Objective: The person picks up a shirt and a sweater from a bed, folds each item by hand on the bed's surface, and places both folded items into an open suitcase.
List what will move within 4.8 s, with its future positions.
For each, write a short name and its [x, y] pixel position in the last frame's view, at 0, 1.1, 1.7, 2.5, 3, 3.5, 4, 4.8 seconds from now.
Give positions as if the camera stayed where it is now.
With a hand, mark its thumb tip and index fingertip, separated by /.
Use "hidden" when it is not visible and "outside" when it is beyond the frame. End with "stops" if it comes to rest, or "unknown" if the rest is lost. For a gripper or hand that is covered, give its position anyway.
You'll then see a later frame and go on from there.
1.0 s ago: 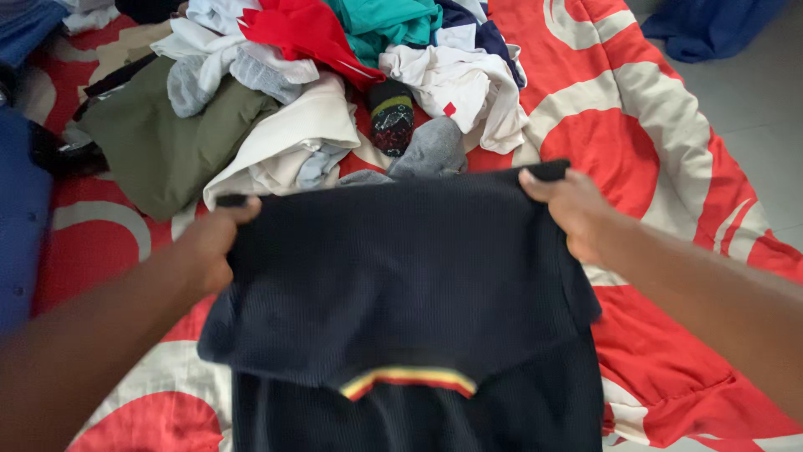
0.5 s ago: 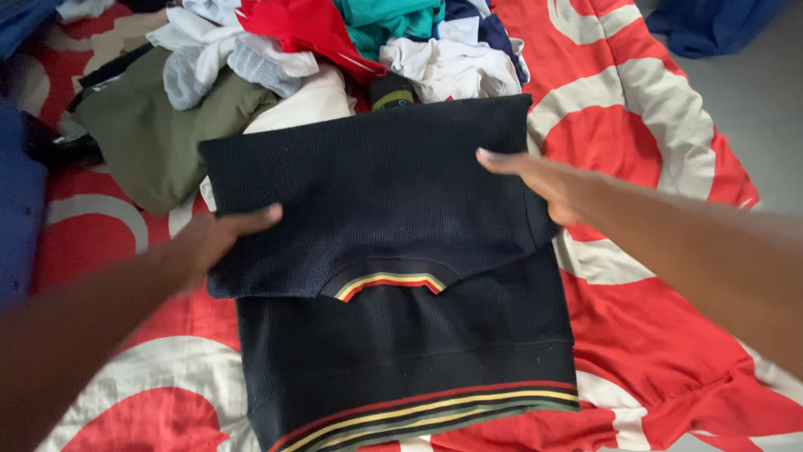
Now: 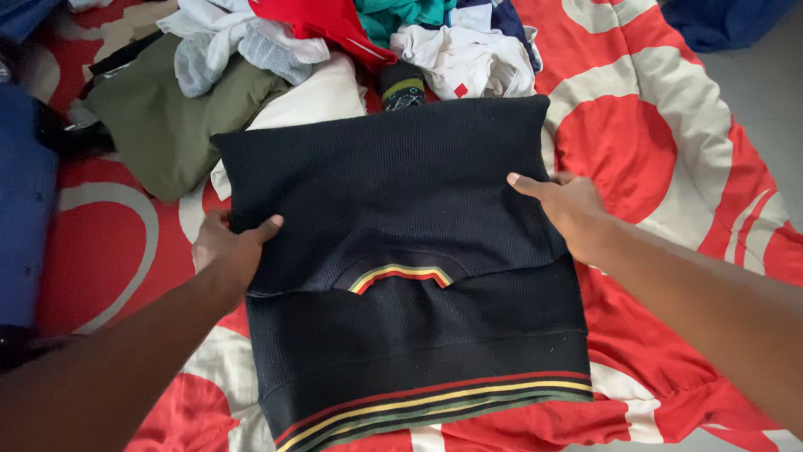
dark navy sweater with striped trim: [401, 266] [413, 281] [434, 373] [425, 281] [425, 195] [398, 316] [403, 318] [406, 315]
left hand: [278, 223]/[231, 225] [228, 319]/[245, 297] [293, 327]/[301, 340] [284, 273]/[287, 271] [222, 261]/[211, 231] [176, 314]/[195, 284] [276, 260]/[232, 271] [284, 267]/[251, 287]
right hand: [512, 182]/[530, 189] [608, 233]/[601, 216] [564, 298]/[546, 311] [569, 237]/[556, 227] [632, 207]/[642, 177] [609, 302]/[564, 286] [499, 239]/[535, 230] [562, 216]/[565, 224]

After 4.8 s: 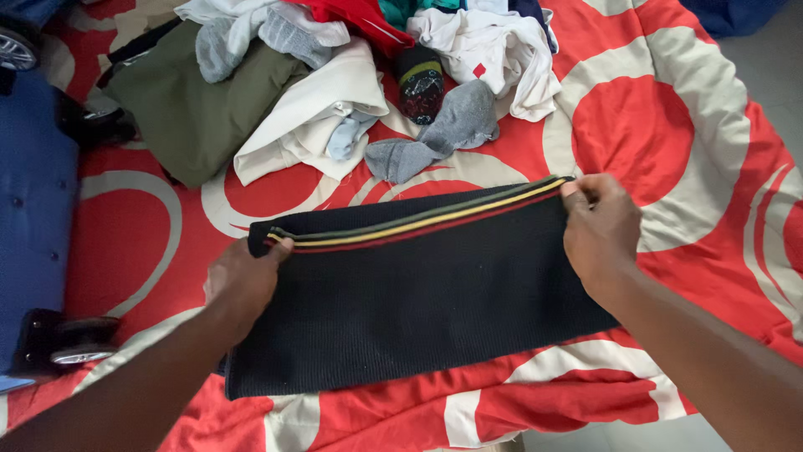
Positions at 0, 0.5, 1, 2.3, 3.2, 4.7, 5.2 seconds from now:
dark navy sweater with striped trim: [414, 289] [418, 294] [438, 285] [514, 276] [518, 270] [433, 272] [450, 274]
left hand: [301, 246]/[271, 267] [308, 286]/[291, 306] [369, 274]/[318, 203] [488, 256]/[468, 236] [546, 273]/[461, 231] [381, 237]/[337, 263] [441, 259]/[384, 222]
right hand: [557, 191]/[561, 199] [457, 252]/[470, 205] [426, 275]/[431, 230] [544, 227]/[548, 234] [568, 218]/[576, 234] [479, 205]/[503, 228] [489, 213]/[509, 226]

